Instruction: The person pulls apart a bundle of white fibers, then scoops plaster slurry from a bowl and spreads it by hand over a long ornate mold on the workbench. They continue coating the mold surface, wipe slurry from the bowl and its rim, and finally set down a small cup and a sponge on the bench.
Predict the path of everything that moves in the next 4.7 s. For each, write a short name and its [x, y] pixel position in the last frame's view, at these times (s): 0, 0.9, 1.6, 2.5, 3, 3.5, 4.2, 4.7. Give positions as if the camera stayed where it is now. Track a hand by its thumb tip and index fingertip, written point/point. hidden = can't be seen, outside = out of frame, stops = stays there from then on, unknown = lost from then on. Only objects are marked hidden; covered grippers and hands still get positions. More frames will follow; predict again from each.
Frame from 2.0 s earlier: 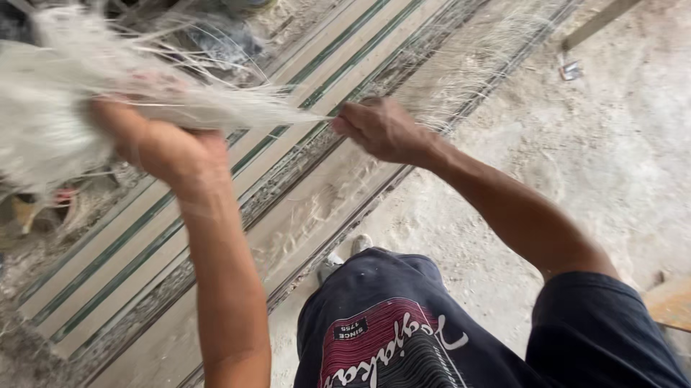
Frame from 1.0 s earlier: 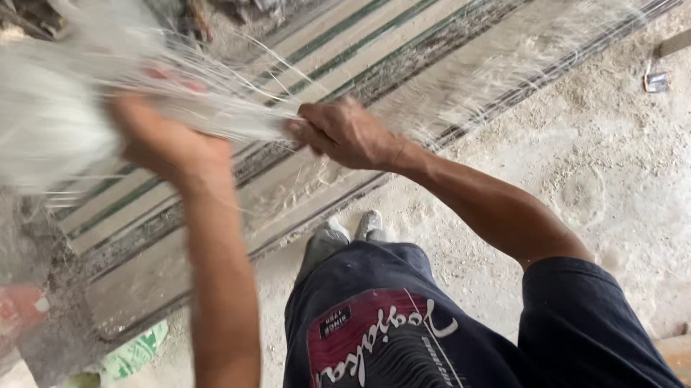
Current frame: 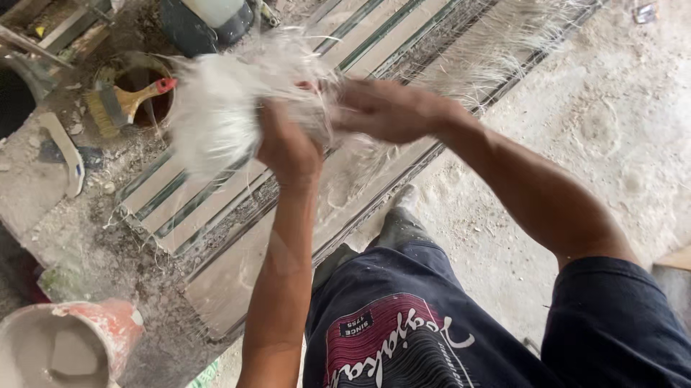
bundle of white fibers: [240, 102] [166, 135] [219, 151] [89, 218] [73, 229] [14, 265] outside outside
left hand: [283, 95]/[266, 78] [189, 111]/[195, 100] [212, 134]/[215, 116] [33, 234]/[64, 203] [120, 218]/[127, 197] [57, 256]/[68, 233] outside outside
right hand: [349, 110]/[342, 98] [340, 140]/[359, 146] [346, 141]/[339, 123] [332, 174]/[342, 173] [300, 200]/[308, 197] [231, 242]/[241, 235] [241, 241]/[259, 243] [211, 264]/[228, 260]

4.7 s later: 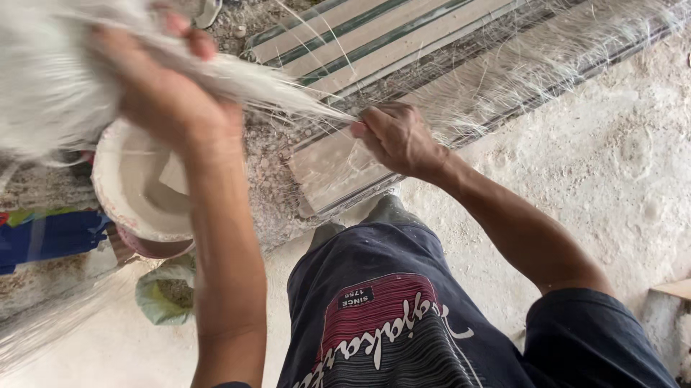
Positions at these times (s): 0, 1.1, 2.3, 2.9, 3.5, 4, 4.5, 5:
bundle of white fibers: [92, 48] [190, 111] [12, 247] [42, 286] [113, 184] [70, 228] [153, 165] [93, 322]
left hand: [114, 30]/[141, 7] [196, 96]/[190, 65] [19, 240]/[47, 202] outside/[12, 256] [83, 173]/[121, 148] outside [74, 171]/[103, 142] [89, 292]/[120, 271]
right hand: [358, 123]/[365, 130] [317, 129]/[316, 97] [296, 136]/[298, 112] [309, 181]/[315, 168] [352, 156]/[352, 145] [307, 159]/[313, 157] [265, 152]/[273, 157] [346, 97]/[353, 104]

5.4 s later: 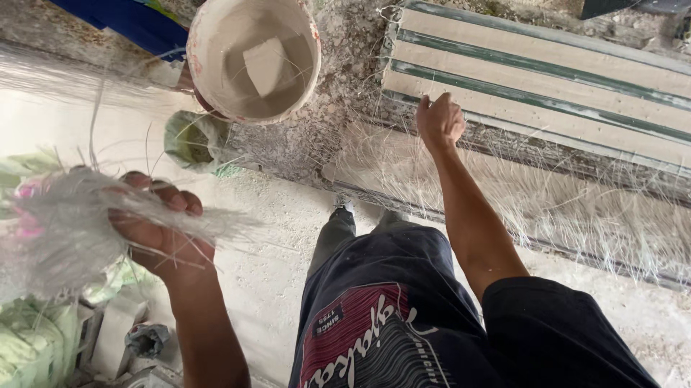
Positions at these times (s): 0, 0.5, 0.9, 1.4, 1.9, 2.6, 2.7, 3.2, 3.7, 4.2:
bundle of white fibers: [86, 216] [112, 219] [129, 222] [173, 197] [78, 289] outside outside hidden hidden hidden
left hand: [116, 209]/[139, 194] [132, 200]/[158, 189] [147, 199]/[173, 190] [193, 184]/[210, 165] [81, 278]/[96, 261] outside outside outside outside [32, 251]/[45, 233]
right hand: [426, 98]/[434, 112] [394, 54]/[391, 66] [383, 184]/[374, 165] [378, 134]/[374, 125] [243, 202]/[249, 187] [87, 220]/[95, 207] [74, 216]/[82, 204] [26, 210]/[40, 198] [48, 219]/[64, 208] [126, 282]/[144, 273]

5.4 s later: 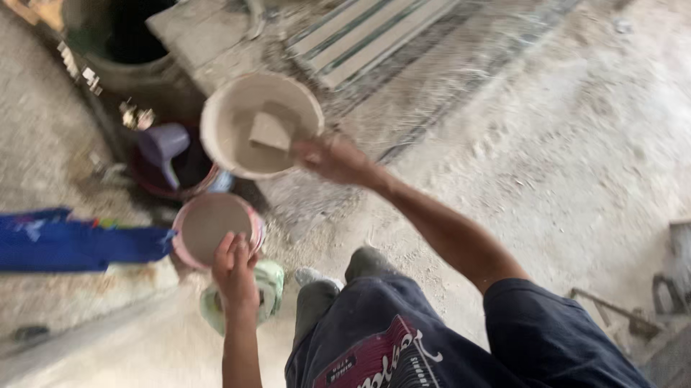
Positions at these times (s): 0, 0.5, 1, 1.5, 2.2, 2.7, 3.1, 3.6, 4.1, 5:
plaster-coated scoop cup: [272, 129] [272, 129] [272, 129] [272, 129] [272, 129] [272, 129] [243, 139] [238, 136] [277, 92] [346, 99]
left hand: [241, 243]/[233, 232] [247, 249]/[235, 247] [274, 233]/[264, 235] [297, 223]/[285, 224] [295, 253]/[285, 252] [313, 231]/[300, 230] [312, 247]/[301, 247] [325, 240]/[314, 243] [347, 224]/[334, 226] [452, 176]/[436, 182]
right hand: [299, 159]/[293, 154] [264, 156]/[239, 110] [253, 119]/[257, 119] [364, 104]/[364, 103] [302, 109]/[302, 105] [322, 89]/[322, 85] [252, 153]/[221, 113] [228, 140]/[229, 139] [272, 75]/[259, 80] [332, 99]/[321, 90]

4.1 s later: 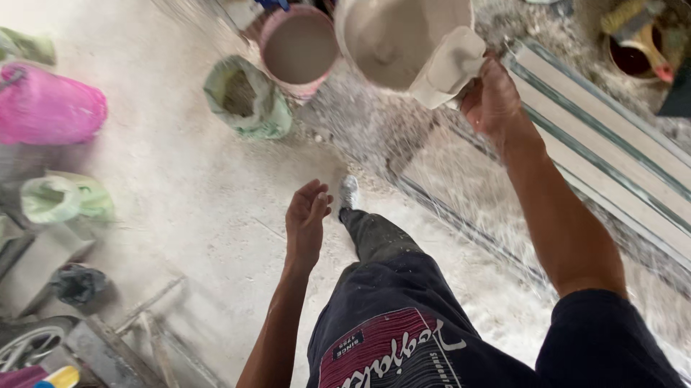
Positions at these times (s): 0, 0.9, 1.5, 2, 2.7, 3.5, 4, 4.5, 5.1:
plaster-coated scoop cup: [448, 68] [466, 152] [622, 263] outside outside outside outside outside [504, 124]
left hand: [322, 197]/[319, 184] [411, 303]/[401, 287] [537, 371]/[521, 351] outside outside outside outside outside/[622, 377] [447, 298]/[431, 284]
right hand: [473, 59]/[465, 47] [470, 143]/[479, 128] [612, 251]/[628, 235] outside outside outside outside outside [483, 134]/[507, 82]

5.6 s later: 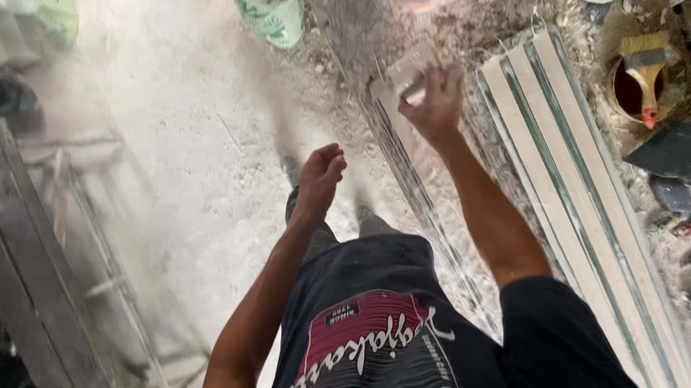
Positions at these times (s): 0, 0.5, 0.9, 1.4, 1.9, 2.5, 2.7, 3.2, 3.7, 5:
plaster-coated scoop cup: [413, 73] [473, 110] [530, 28] outside [471, 9] [460, 106] [477, 148] [539, 281] outside outside
left hand: [338, 159]/[337, 149] [306, 111]/[310, 105] [325, 89]/[329, 84] [293, 97]/[294, 94] [298, 115]/[300, 110] [291, 218]/[291, 210] [291, 236]/[289, 224] [408, 333]/[401, 314] outside outside
right hand: [408, 88]/[425, 70] [419, 124]/[477, 96] [478, 54]/[569, 33] outside [488, 8]/outside [466, 105]/[490, 99] [479, 144]/[505, 136] [536, 282]/[570, 274] outside outside

